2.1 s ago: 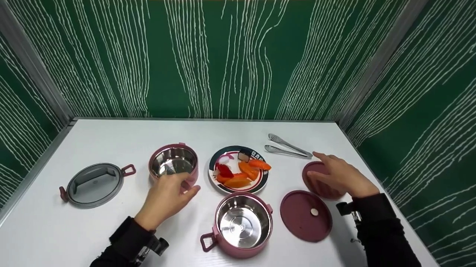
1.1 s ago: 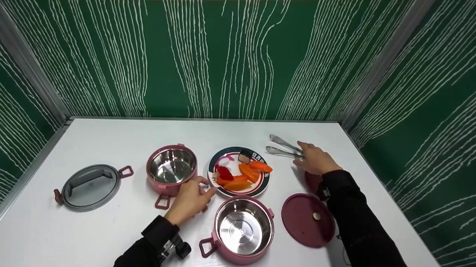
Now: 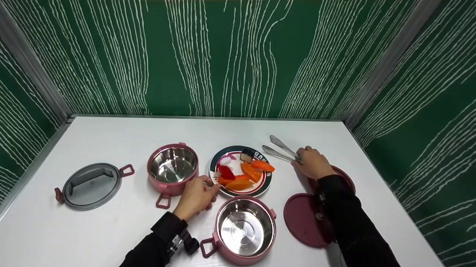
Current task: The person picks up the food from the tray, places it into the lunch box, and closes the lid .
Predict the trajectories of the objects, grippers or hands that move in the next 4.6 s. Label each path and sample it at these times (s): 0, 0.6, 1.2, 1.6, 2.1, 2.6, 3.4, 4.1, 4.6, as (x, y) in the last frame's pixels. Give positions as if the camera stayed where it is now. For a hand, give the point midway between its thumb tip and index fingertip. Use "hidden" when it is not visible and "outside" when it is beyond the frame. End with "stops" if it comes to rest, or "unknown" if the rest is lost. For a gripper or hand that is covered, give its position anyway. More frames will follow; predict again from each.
metal tongs: (289, 152) (288, 153) (288, 152) (286, 153) (288, 153) (282, 165) (278, 170) (286, 177) (281, 202)
orange salmon sushi piece: (263, 166) (263, 166) (263, 166) (263, 166) (263, 166) (263, 166) (263, 166) (267, 170) (257, 195)
right hand: (305, 159) (305, 159) (300, 154) (300, 158) (300, 156) (296, 169) (293, 173) (301, 181) (297, 206)

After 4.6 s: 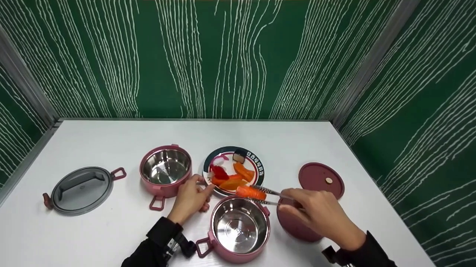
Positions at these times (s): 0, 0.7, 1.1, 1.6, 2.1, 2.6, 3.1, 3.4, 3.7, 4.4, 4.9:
metal tongs: (274, 198) (259, 222) (257, 224) (257, 224) (257, 222) (259, 196) (246, 176) (241, 175) stops
orange salmon sushi piece: (251, 193) (236, 220) (235, 224) stops
right hand: (289, 202) (274, 222) (274, 226) (273, 226) (273, 222) (274, 198) (260, 180) (256, 179) (253, 179) (253, 178) (260, 179)

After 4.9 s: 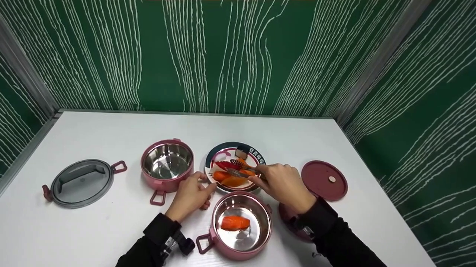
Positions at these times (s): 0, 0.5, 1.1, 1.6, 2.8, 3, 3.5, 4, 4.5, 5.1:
metal tongs: (245, 171) (254, 176) (260, 186) (267, 209) (259, 233) (259, 232) (267, 211) (270, 174) (267, 170) (266, 171)
red tuna sushi piece: (226, 165) (232, 168) (238, 177) (240, 202) (239, 237) stops
left hand: (223, 182) (229, 194) (232, 206) stops
right hand: (264, 176) (269, 180) (278, 193) (283, 213) (278, 235) (277, 234) (287, 216) (286, 179) (281, 174) (279, 174)

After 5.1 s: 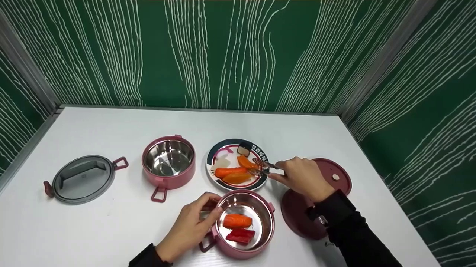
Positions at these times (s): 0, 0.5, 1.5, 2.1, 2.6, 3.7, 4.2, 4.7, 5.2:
metal tongs: (269, 169) (266, 168) (269, 167) (274, 168) (279, 182) (271, 215) (267, 214) (273, 196) (271, 157)
light orange sushi piece: (248, 163) (246, 162) (250, 158) (252, 158) (253, 170) (246, 209) (243, 210) stops
right hand: (282, 172) (278, 170) (284, 172) (291, 176) (297, 188) (293, 220) (287, 217) (292, 200) (287, 162)

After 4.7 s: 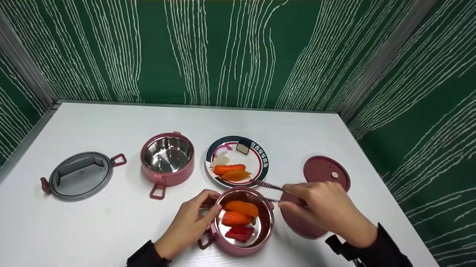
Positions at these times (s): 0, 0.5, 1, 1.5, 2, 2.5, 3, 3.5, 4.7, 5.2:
metal tongs: (272, 194) (271, 154) (266, 148) (261, 152) (261, 153) (264, 156) (273, 164) (269, 199) (261, 228) (262, 229)
square seaweed-wrapped sushi roll: (243, 147) (243, 147) (243, 147) (243, 147) (243, 149) (246, 151) (252, 157) (246, 193) (237, 225) (234, 233)
right hand: (291, 197) (286, 160) (278, 151) (274, 154) (274, 156) (281, 161) (291, 169) (290, 202) (279, 228) (281, 230)

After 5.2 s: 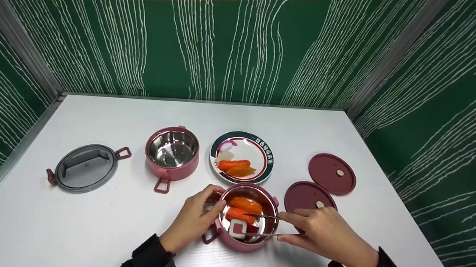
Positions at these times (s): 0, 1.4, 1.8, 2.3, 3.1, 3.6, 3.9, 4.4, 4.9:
metal tongs: (266, 226) (268, 175) (265, 167) (261, 169) (258, 173) (257, 166) (251, 162) (239, 154) (229, 148)
flat yellow-orange food slice: (240, 171) (240, 171) (240, 171) (240, 171) (239, 171) (236, 162) (228, 156) (216, 150) (206, 143)
left hand: (236, 196) (226, 172) (225, 164) (226, 162) (226, 162) (226, 162) (226, 162) (221, 170) (187, 158)
right hand: (286, 227) (285, 178) (278, 170) (276, 172) (274, 176) (272, 169) (268, 165) (257, 158) (246, 151)

